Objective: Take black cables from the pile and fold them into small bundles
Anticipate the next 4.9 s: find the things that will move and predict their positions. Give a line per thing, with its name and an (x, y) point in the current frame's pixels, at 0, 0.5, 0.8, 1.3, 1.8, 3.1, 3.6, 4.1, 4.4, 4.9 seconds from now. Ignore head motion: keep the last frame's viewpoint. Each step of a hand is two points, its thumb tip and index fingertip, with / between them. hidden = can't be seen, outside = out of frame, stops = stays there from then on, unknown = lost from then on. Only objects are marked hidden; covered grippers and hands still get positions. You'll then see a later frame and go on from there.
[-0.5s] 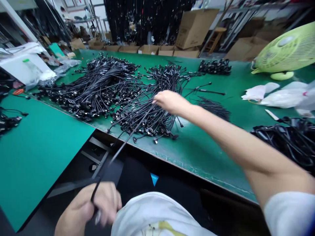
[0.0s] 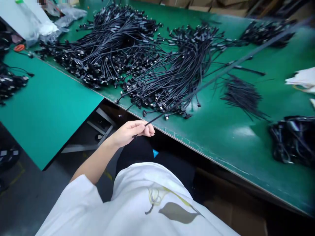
black cable: (217, 77) (207, 103) (203, 134) (179, 111) (207, 131) (205, 135) (210, 144) (207, 141) (194, 119) (195, 120)
left hand: (148, 123)/(149, 136) (131, 102)/(132, 114) (194, 150)/(200, 151) (145, 100)/(153, 96) (198, 140)/(195, 146) (202, 140)/(193, 147) (213, 145)/(208, 154) (208, 136)/(211, 144) (191, 114)/(197, 122) (191, 116)/(202, 122)

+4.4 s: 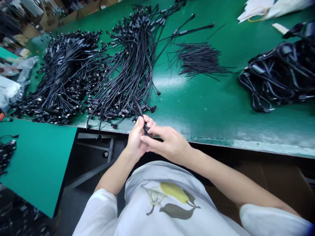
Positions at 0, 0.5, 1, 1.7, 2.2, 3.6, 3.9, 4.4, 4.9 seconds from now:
black cable: (143, 121) (146, 120) (146, 121) (169, 138) (172, 151) (162, 125) (153, 119) (156, 124) (163, 120)
thin black twist tie: hidden hidden hidden hidden hidden hidden hidden (213, 65) (167, 120)
left hand: (142, 115)/(147, 122) (143, 117)/(155, 118) (149, 119)/(150, 129) (161, 140)/(164, 151) (163, 153)/(169, 165) (161, 124)/(162, 135) (154, 120)/(155, 129) (155, 125)/(158, 133) (163, 123)/(163, 116)
right hand: (150, 140)/(144, 136) (157, 139)/(152, 137) (156, 132)/(145, 126) (174, 139)/(164, 133) (194, 151)/(177, 145) (212, 61)/(207, 64) (208, 64)/(206, 65) (218, 63)/(217, 63) (167, 120)/(163, 121)

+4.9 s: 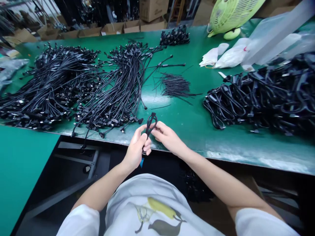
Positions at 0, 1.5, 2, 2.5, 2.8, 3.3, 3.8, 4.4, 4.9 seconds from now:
black cable: (149, 130) hidden (140, 115) (132, 151) (142, 133) (151, 136) (153, 128) outside hidden

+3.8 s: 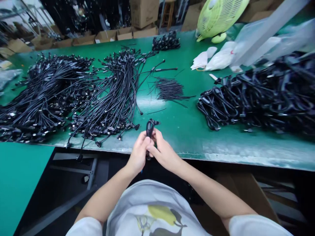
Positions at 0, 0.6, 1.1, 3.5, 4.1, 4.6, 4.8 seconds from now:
black cable: (150, 136) outside hidden hidden hidden hidden hidden
black cable: hidden hidden hidden (128, 141) (118, 119) (115, 119) (125, 137)
left hand: (146, 135)/(151, 134) (152, 157)/(157, 153) (75, 116)/(75, 111) (79, 140)/(87, 141) (76, 131)/(85, 130) (85, 126)/(91, 121) (120, 137)/(126, 137)
right hand: (150, 142)/(149, 131) outside (161, 110)/(159, 112) unknown

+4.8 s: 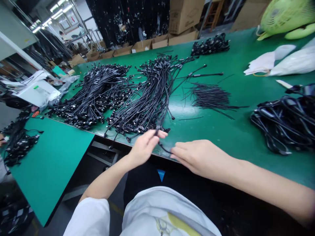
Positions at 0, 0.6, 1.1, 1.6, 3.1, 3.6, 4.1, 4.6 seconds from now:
black cable: (158, 136) (164, 138) (168, 146) (175, 158) (178, 163) (181, 164) (174, 141) (172, 139)
thin black twist tie: (191, 119) (191, 119) (191, 119) (191, 119) (191, 119) (191, 119) (191, 119) (184, 139)
left hand: (155, 135)/(159, 137) (153, 132)/(158, 147) (168, 147)/(167, 160) (177, 152)/(180, 165) (184, 167)/(180, 175) (180, 165)/(176, 170) (174, 145)/(173, 154) (172, 141)/(175, 138)
right hand: (177, 150)/(180, 153) (171, 129)/(170, 139) (175, 137)/(162, 135) (170, 130)/(169, 132) (184, 158)/(190, 163) (182, 166)/(187, 167) (194, 128)/(192, 129) (187, 138)/(188, 138)

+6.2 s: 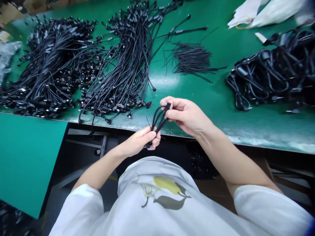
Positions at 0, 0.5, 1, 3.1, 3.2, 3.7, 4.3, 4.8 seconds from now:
black cable: (157, 125) (151, 116) (156, 119) (141, 131) (138, 139) (147, 118) (160, 121) (168, 121)
thin black twist tie: (149, 125) (158, 125) hidden hidden hidden hidden hidden hidden
left hand: (160, 132)/(158, 138) (154, 118)/(155, 124) (155, 127)/(152, 134) (133, 112)/(156, 118) (129, 112)/(156, 124) (148, 128)/(151, 114) (154, 125)/(159, 131) (161, 125)/(165, 137)
right hand: (161, 112)/(167, 112) (159, 127)/(159, 132) (157, 132)/(149, 133) (149, 131)/(149, 133) (147, 136)/(143, 138) (147, 122)/(154, 126) (163, 109)/(160, 106) (176, 102)/(169, 106)

